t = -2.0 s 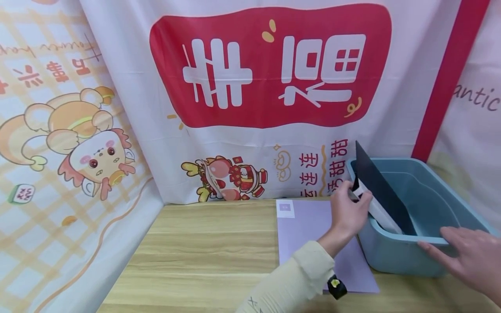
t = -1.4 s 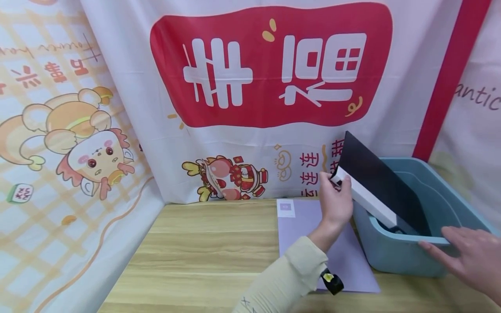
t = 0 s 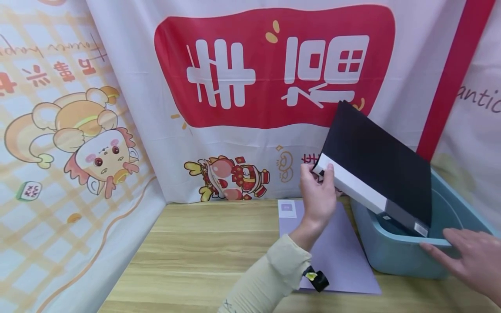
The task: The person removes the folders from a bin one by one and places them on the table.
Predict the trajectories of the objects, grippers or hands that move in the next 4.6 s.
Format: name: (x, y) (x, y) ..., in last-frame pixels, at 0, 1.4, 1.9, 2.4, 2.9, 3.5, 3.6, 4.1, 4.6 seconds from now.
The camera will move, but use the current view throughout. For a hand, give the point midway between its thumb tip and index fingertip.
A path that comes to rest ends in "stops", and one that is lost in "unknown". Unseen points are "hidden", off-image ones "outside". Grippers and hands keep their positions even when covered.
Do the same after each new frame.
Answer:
black folder with white spine: (376, 168) (351, 161) (344, 158) (328, 153) (314, 150) (299, 155) (296, 155) (286, 162) (276, 173)
left hand: (324, 165) (296, 162) (286, 161) (271, 158) (257, 157) (240, 160) (237, 161) (229, 164) (218, 170)

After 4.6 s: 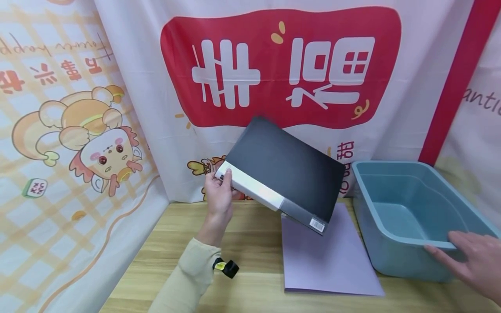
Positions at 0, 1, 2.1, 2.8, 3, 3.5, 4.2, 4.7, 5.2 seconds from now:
black folder with white spine: (280, 174) (264, 197) (251, 214) (247, 230) (245, 235) (233, 243) (237, 244) (244, 242) (244, 244)
left hand: (223, 170) (206, 186) (198, 193) (197, 196) (198, 196) (195, 196) (206, 192) (213, 193) (217, 207)

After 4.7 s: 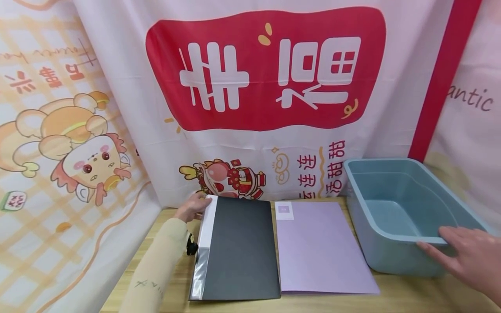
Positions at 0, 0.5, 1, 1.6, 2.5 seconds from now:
left hand: (206, 197) (209, 212) (211, 217) (211, 219) (213, 215)

